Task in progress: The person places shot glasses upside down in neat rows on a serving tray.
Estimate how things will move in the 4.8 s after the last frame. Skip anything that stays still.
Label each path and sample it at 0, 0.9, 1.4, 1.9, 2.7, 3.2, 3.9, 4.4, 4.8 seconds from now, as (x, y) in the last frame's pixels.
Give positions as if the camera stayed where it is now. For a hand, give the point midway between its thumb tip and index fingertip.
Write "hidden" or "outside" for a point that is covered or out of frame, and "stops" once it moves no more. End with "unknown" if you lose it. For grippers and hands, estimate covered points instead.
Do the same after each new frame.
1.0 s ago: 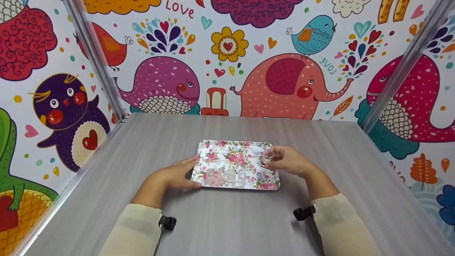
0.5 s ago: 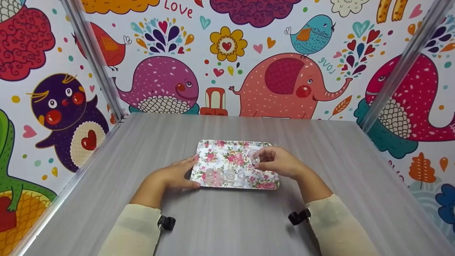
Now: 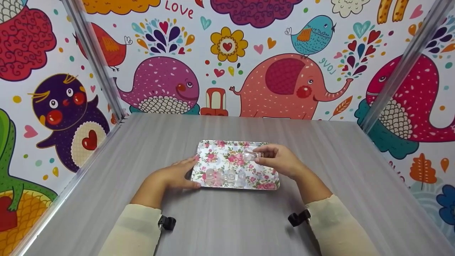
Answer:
clear shot glass: (250, 156) (253, 172) (251, 176) stops
right hand: (253, 160) (250, 174) (250, 176) (268, 149) (282, 146) (280, 150) (278, 158) stops

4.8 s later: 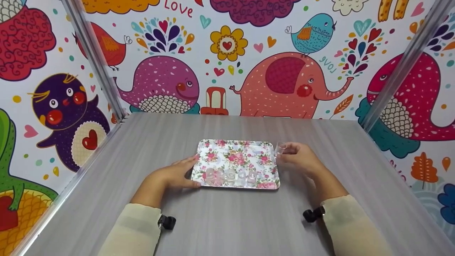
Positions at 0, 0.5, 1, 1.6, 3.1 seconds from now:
clear shot glass: (279, 151) (275, 148) (269, 148) (270, 150) hidden

